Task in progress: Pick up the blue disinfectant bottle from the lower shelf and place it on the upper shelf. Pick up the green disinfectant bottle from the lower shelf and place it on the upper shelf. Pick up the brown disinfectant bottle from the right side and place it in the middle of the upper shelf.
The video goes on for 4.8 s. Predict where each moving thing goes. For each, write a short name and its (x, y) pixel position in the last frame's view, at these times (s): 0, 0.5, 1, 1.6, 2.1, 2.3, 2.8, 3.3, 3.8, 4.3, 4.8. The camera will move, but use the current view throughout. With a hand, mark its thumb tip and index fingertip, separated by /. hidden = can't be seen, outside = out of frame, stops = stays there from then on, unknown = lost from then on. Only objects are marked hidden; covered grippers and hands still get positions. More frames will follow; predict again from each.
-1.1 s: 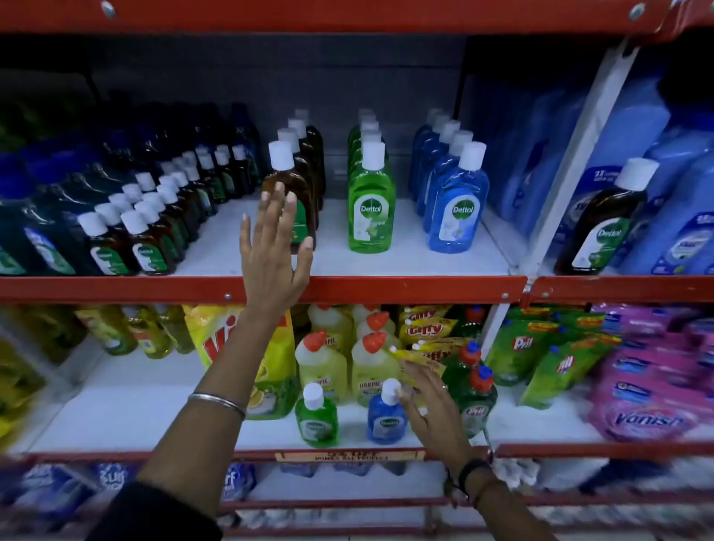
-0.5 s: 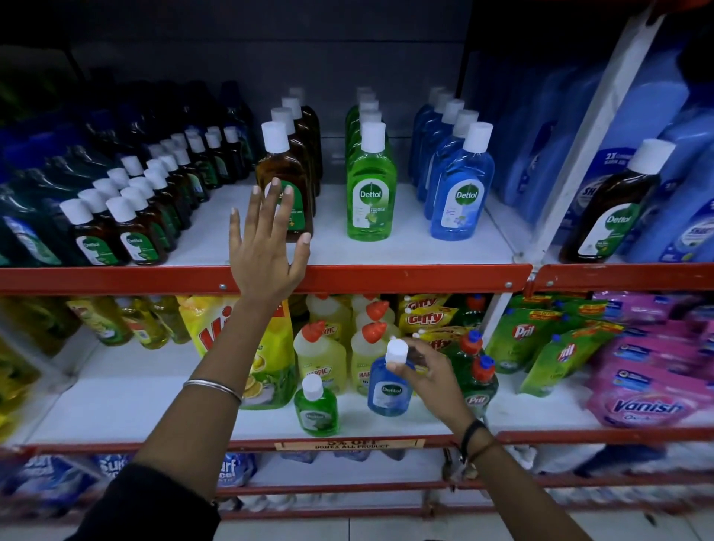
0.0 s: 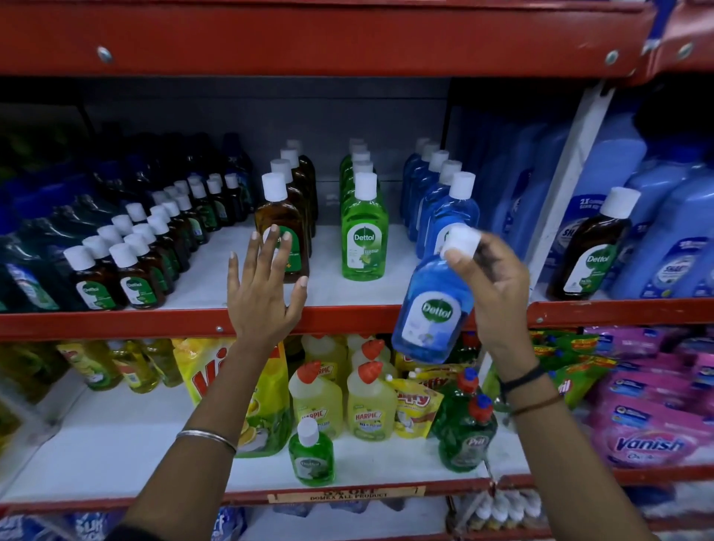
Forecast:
blue Dettol bottle: (436, 299) (463, 245) stops
green Dettol bottle: (310, 455) (310, 455) (310, 455) (310, 455) (321, 438) (338, 397) (381, 254) (369, 253) stops
brown Dettol bottle: (591, 251) (591, 251) (591, 251) (591, 251) (591, 251) (591, 251) (591, 251) (591, 251) (591, 251) (592, 252) (611, 243)
left hand: (300, 274)/(284, 230) (301, 273)/(284, 230) (300, 276)/(284, 233) (293, 283)/(279, 244) (291, 284)/(279, 244) (291, 285)/(279, 245) (290, 283)/(279, 243) (290, 283)/(278, 243) (290, 286)/(279, 247) stops
right hand: (450, 252)/(452, 235) (471, 194)/(477, 186) (463, 217)/(489, 194) (306, 440)/(311, 410) (315, 420)/(321, 396) (338, 367)/(343, 342) (389, 194)/(391, 176) (367, 207)/(374, 191) (472, 213)/(474, 198) (607, 205)/(625, 193) (624, 185)/(659, 175)

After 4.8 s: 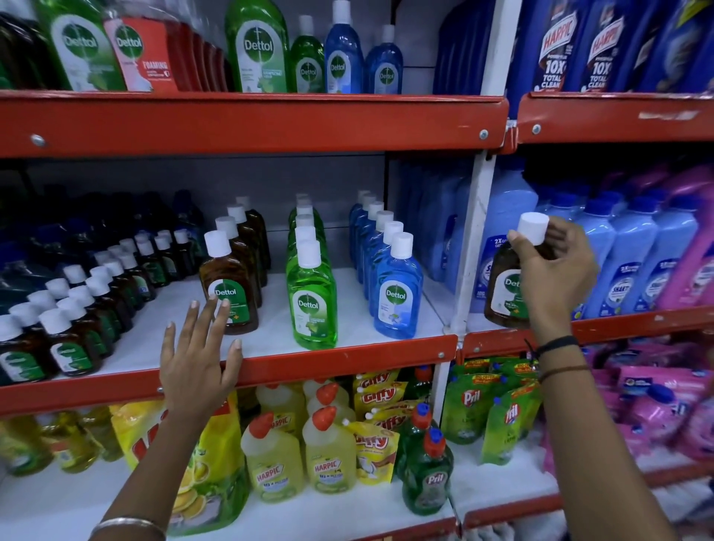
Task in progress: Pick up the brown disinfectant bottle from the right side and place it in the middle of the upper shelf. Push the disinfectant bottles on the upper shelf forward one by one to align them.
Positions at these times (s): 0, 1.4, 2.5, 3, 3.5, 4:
brown Dettol bottle: (514, 278) (217, 307) stops
left hand: (235, 339)/(221, 303) (185, 343)/(174, 306) (194, 321)/(209, 292) (265, 290)/(284, 270) (280, 295)/(277, 277) (383, 276)/(373, 259)
right hand: (514, 230)/(540, 221) (190, 264)/(216, 250) (280, 319)/(283, 291) (346, 296)/(330, 276) (366, 293)/(350, 278) (437, 296)/(423, 274)

